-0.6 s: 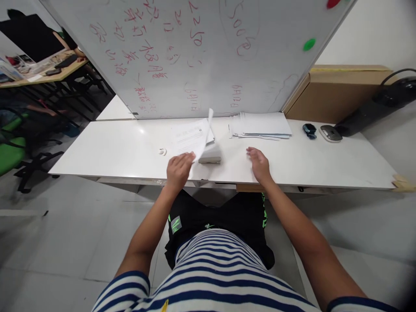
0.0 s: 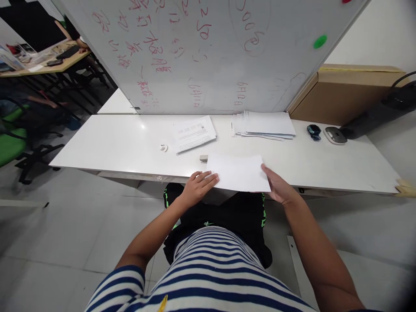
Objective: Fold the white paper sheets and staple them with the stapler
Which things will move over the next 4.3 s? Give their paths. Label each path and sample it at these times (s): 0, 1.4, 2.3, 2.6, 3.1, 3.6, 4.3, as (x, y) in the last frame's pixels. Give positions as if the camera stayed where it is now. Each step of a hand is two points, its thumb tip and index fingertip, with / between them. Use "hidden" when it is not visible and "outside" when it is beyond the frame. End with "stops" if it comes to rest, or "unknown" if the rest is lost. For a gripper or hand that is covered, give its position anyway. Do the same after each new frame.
white paper sheets: (238, 173) (245, 173) (234, 184) (227, 186) (223, 189) (232, 190) (244, 186)
white paper sheet: (194, 133) (193, 130) (199, 176) hidden hidden hidden hidden
left hand: (210, 185)/(220, 179) (182, 144)/(185, 145) (206, 195)/(208, 195) (208, 199)/(197, 185) (198, 194)/(200, 186) (209, 187)/(214, 186) (184, 145)/(188, 144)
right hand: (261, 165)/(248, 168) (258, 177)/(257, 173) (245, 187)/(245, 183) (240, 192)/(246, 183) (236, 197)/(236, 190) (242, 198)/(238, 192) (252, 196)/(251, 189)

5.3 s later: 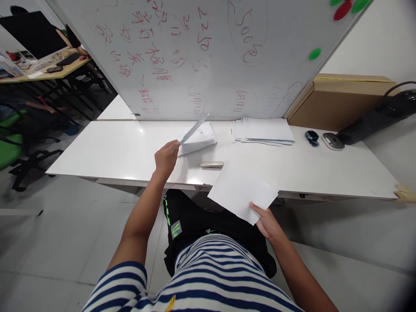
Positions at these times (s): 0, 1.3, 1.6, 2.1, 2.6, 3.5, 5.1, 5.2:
white paper sheets: (242, 192) (253, 201) (250, 206) (244, 203) (217, 167) (222, 171) stops
left hand: (178, 146)/(180, 143) (220, 197)/(216, 193) (229, 201)/(225, 198) (224, 203)/(222, 207) (207, 170)/(206, 168) (208, 177)/(207, 173) (210, 171)/(210, 162) (210, 171)/(210, 168)
right hand: (251, 202)/(249, 195) (268, 210)/(265, 201) (263, 216)/(258, 208) (257, 206)/(253, 203) (228, 174)/(226, 170) (231, 179)/(232, 171) stops

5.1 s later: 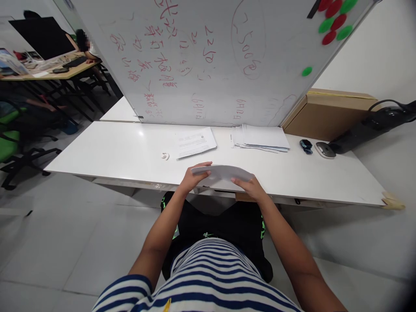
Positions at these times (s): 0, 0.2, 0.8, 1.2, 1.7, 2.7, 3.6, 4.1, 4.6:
white paper sheets: (222, 175) (222, 175) (228, 181) (236, 184) (243, 188) stops
left hand: (210, 172)/(211, 165) (211, 172)/(211, 170) (212, 178)/(212, 176) (215, 158)/(218, 160) (227, 155)/(224, 153) (228, 158)/(224, 155) (228, 159)/(224, 156) (228, 161)/(225, 149) (228, 161)/(225, 150)
right hand: (233, 180)/(230, 174) (233, 180)/(231, 177) (240, 191)/(239, 185) unknown

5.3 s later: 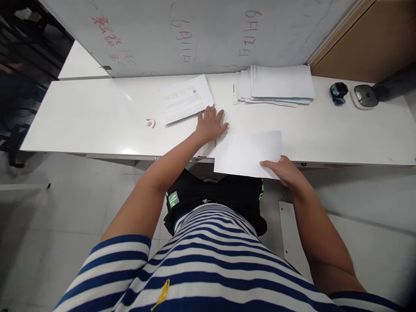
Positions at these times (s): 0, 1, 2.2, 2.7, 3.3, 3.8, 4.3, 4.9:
white paper sheets: (248, 154) (264, 159) hidden (281, 80) (278, 82) stops
left hand: (228, 124)/(223, 111) (222, 111)/(220, 109) (200, 138)/(198, 132) stops
right hand: (260, 164)/(261, 161) (275, 170)/(276, 164) unknown

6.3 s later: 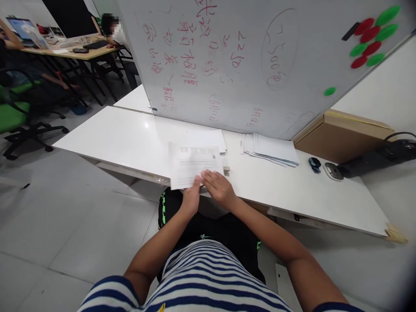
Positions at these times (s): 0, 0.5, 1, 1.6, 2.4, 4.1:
printed white paper sheets: (196, 165) (172, 199) (178, 198) (181, 194) (188, 195) (191, 195)
left hand: (197, 176)/(199, 168) (169, 207)/(166, 203) (172, 204)/(173, 203) (176, 203)/(175, 200) (189, 214)/(190, 214) unknown
right hand: (208, 187)/(197, 180) (208, 157)/(204, 145) (214, 154)/(211, 155) (212, 150)/(213, 153) (198, 209)/(202, 215) (208, 204)/(206, 203)

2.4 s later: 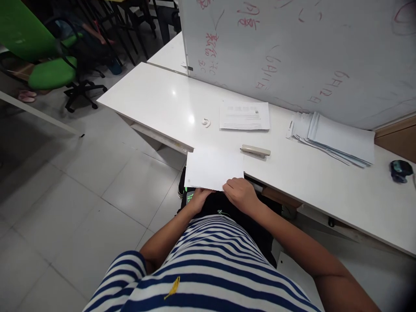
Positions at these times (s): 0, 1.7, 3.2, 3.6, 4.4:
printed white paper sheets: (215, 170) (218, 170) (231, 173) (233, 176) (251, 185)
right hand: (226, 186)/(229, 194) (239, 185)/(236, 183) (243, 193)/(232, 183) (236, 195)/(229, 186) (271, 197)/(265, 190)

